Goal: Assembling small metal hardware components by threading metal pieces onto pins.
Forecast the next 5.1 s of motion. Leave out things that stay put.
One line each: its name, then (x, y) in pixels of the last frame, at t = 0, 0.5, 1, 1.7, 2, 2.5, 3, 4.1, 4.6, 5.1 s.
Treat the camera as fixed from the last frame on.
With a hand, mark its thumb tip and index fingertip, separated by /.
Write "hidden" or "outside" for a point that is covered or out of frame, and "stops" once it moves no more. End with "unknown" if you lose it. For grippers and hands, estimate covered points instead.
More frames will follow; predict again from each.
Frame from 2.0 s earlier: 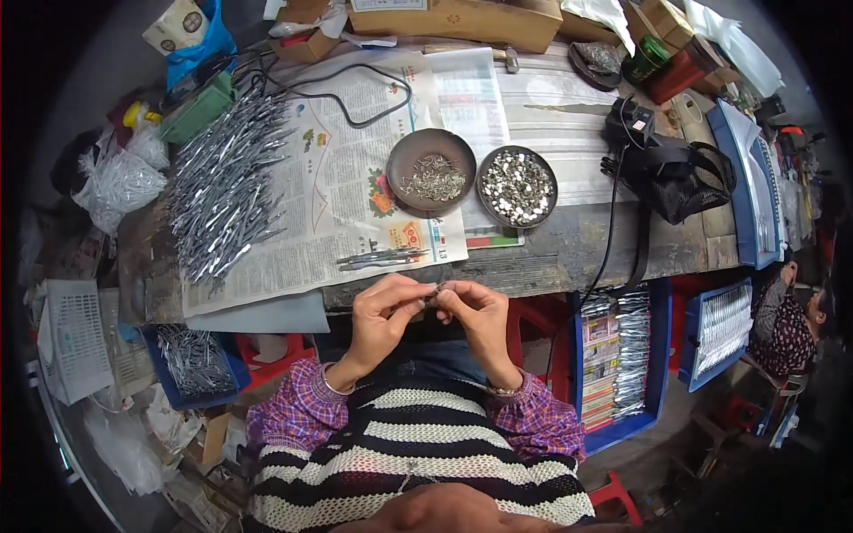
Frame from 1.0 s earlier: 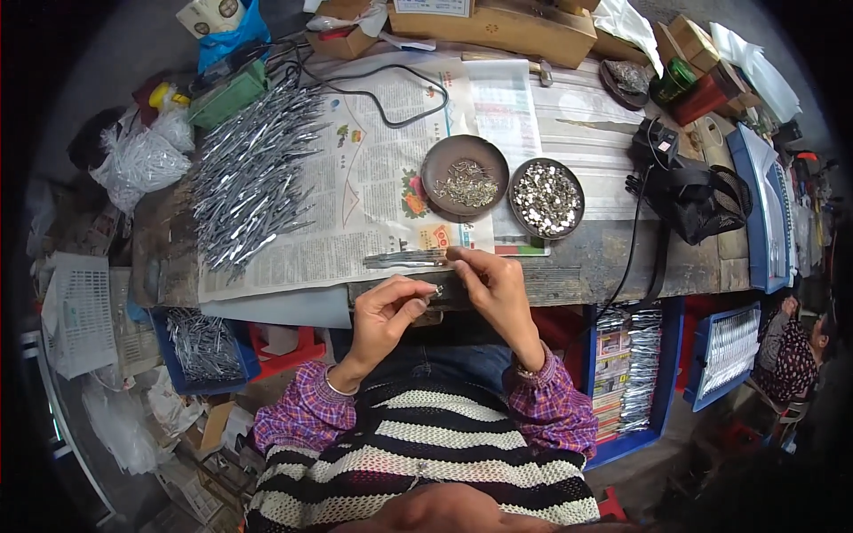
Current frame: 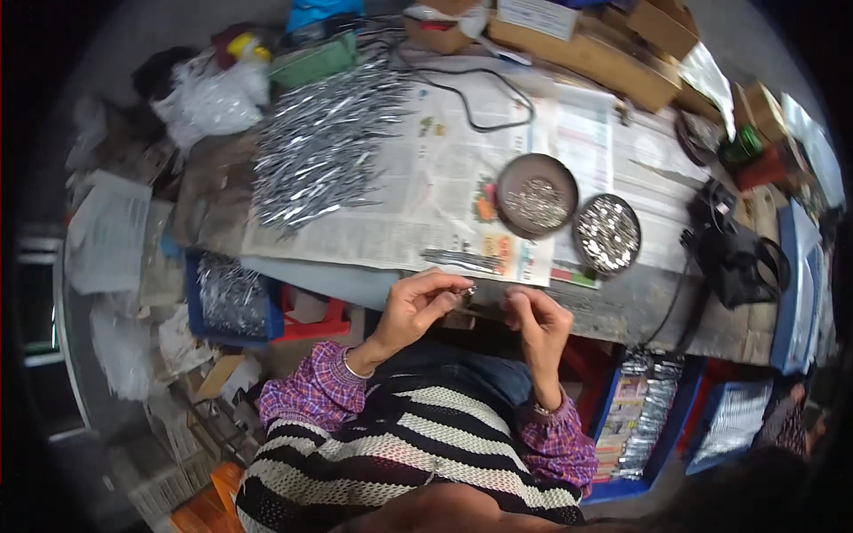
slim metal pin: (468, 292) (357, 284) (404, 257) hidden hidden hidden hidden hidden hidden hidden
slim metal pin: hidden hidden hidden hidden hidden hidden (328, 228) (530, 281) (539, 288) (543, 287)
left hand: (449, 297)/(459, 288) (360, 285)/(357, 285) (415, 254)/(413, 252) (288, 237)/(287, 229) (294, 237)/(293, 231) (275, 228)/(276, 223) (304, 217)/(307, 213) (524, 207)/(528, 201) (520, 200)/(523, 197) (519, 212)/(524, 208)
right hand: (515, 295)/(510, 292) (509, 291)/(506, 292) (505, 290)/(504, 290) (518, 289)/(511, 291) (514, 290)/(509, 290) (501, 292)/(499, 290) (491, 302)/(488, 283) (533, 295)/(517, 285) (542, 292)/(526, 278) (544, 296)/(537, 275)

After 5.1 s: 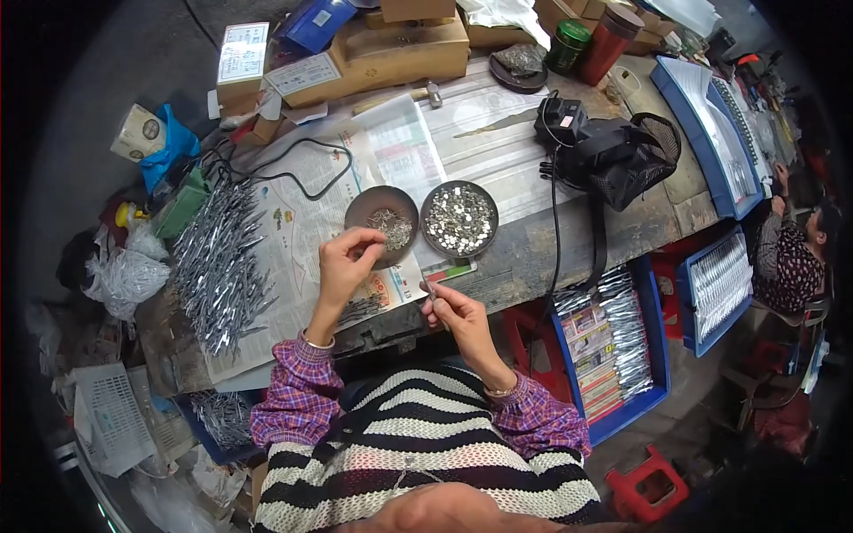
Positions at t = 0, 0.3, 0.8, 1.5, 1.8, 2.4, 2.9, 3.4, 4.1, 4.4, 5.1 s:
slim metal pin: (432, 294) (423, 292) (415, 300) (416, 306) (413, 309) (388, 304) (395, 299) (407, 309) (408, 318) (408, 310) (409, 308)
small shiny metal clip: hidden hidden hidden hidden hidden hidden (483, 238) (413, 301) (413, 308) (412, 304) hidden
left hand: (378, 247)/(381, 241) (402, 290)/(404, 284) (403, 299)/(397, 289) (405, 304)/(406, 293) (401, 304)/(401, 296) (384, 302)/(386, 298) (393, 303)/(391, 295) (400, 317)/(403, 300) (401, 325)/(408, 313) (400, 319)/(406, 307) (400, 318)/(405, 308)
right hand: (435, 302)/(423, 286) (430, 308)/(424, 289) (425, 314)/(419, 297) (427, 318)/(416, 304) (423, 323)/(411, 307) (500, 254)/(487, 234) (489, 253)/(488, 241) (419, 314)/(418, 306) (415, 313)/(417, 304) (415, 311)/(414, 309) (414, 307)/(414, 299)

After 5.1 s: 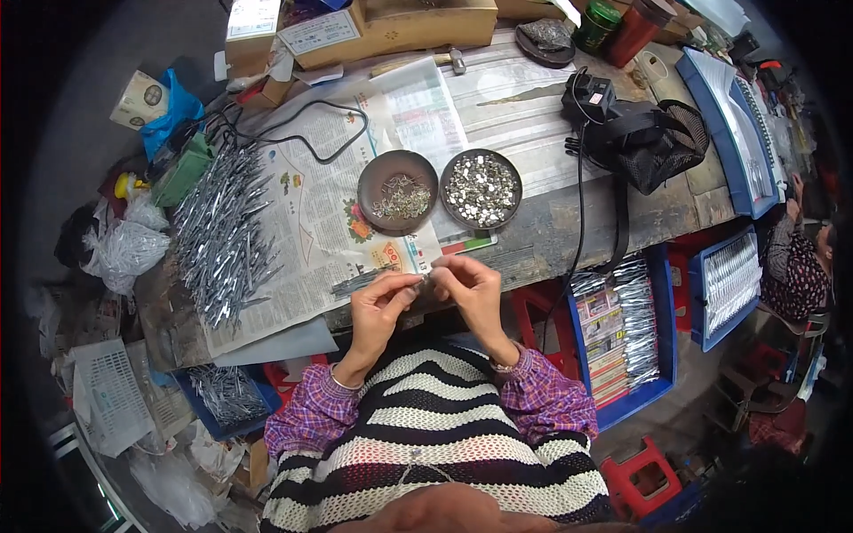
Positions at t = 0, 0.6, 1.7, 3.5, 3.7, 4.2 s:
slim metal pin: (422, 281) (415, 285) (412, 292) (387, 274) hidden hidden
left hand: (412, 291)/(419, 281) (413, 290)/(417, 280) (408, 297)/(413, 284) (386, 282)/(379, 281) (325, 301)/(320, 299) (242, 323)/(237, 316)

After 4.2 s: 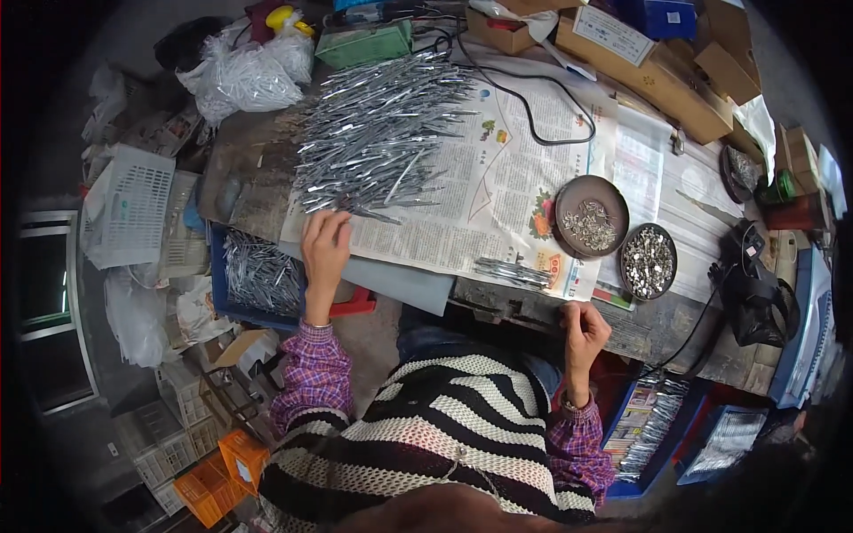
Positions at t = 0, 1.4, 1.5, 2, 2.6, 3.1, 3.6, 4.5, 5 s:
slim metal pin: (367, 215) (527, 293) (526, 292) (530, 292) (535, 290) (533, 291) (522, 295) (506, 301) (506, 302)
left hand: (345, 226)/(346, 216) (523, 236)/(533, 234) (524, 233)/(529, 226) (519, 234)/(510, 222) (478, 195)/(460, 236) (483, 215)/(480, 226) (515, 314)/(520, 308) (502, 313)/(523, 314) (502, 312)/(525, 313)
right hand: (571, 304)/(568, 310) (561, 313)/(547, 301) (560, 313)/(546, 302) (560, 313)/(545, 302) (560, 313)/(548, 301) (560, 311)/(546, 300) (559, 315)/(541, 304) (550, 324)/(528, 317) (549, 323)/(529, 321)

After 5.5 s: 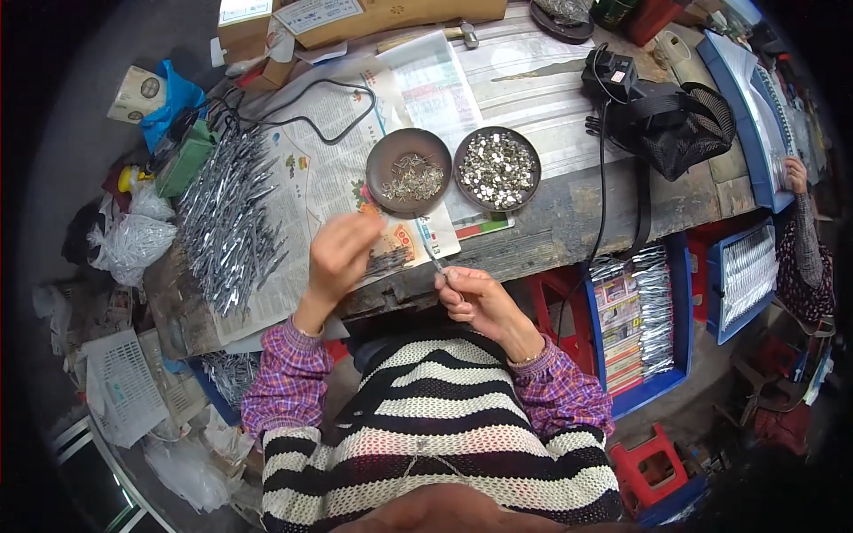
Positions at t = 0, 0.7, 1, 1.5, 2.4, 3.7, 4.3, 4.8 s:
slim metal pin: (439, 268) (448, 268) (450, 268) (453, 268) (442, 264) (435, 269) (433, 269) (416, 276)
left hand: (371, 238)/(383, 223) (398, 190)/(398, 182) (410, 190)/(408, 182) (395, 189)/(397, 183) (419, 259)/(421, 254) (421, 266)/(412, 250) (417, 260)/(415, 248) (401, 259)/(407, 255)
right hand: (451, 273)/(439, 287) (453, 270)/(433, 266) unknown

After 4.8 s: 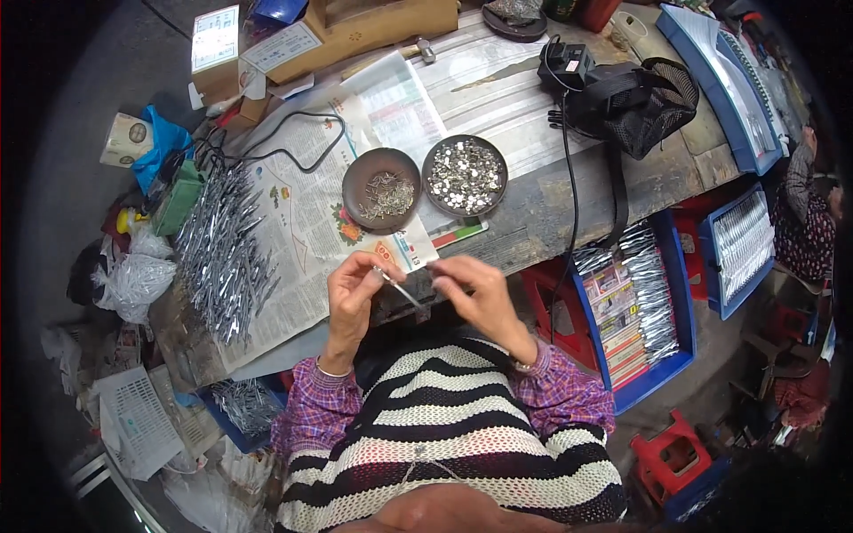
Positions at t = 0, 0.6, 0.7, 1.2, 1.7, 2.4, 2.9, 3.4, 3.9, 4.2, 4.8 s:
slim metal pin: (399, 288) (387, 280) (389, 280) (394, 280) (409, 280) (419, 275) stops
small shiny metal clip: hidden hidden (490, 191) (491, 202) (449, 258) (423, 270) stops
left hand: (382, 273)/(388, 270) (382, 279)/(388, 275) (385, 279)/(389, 274) (392, 281)/(390, 275) (406, 285)/(405, 267) (407, 288)/(412, 273) stops
right hand: (442, 282)/(436, 264) (497, 203)/(491, 189) (502, 208)/(495, 193) (499, 215)/(498, 201) (453, 260)/(451, 254) (426, 278)/(421, 273) (428, 277)/(424, 275) (429, 278)/(428, 277) (427, 280)/(423, 283) (427, 279)/(425, 278) (425, 277)/(423, 276)

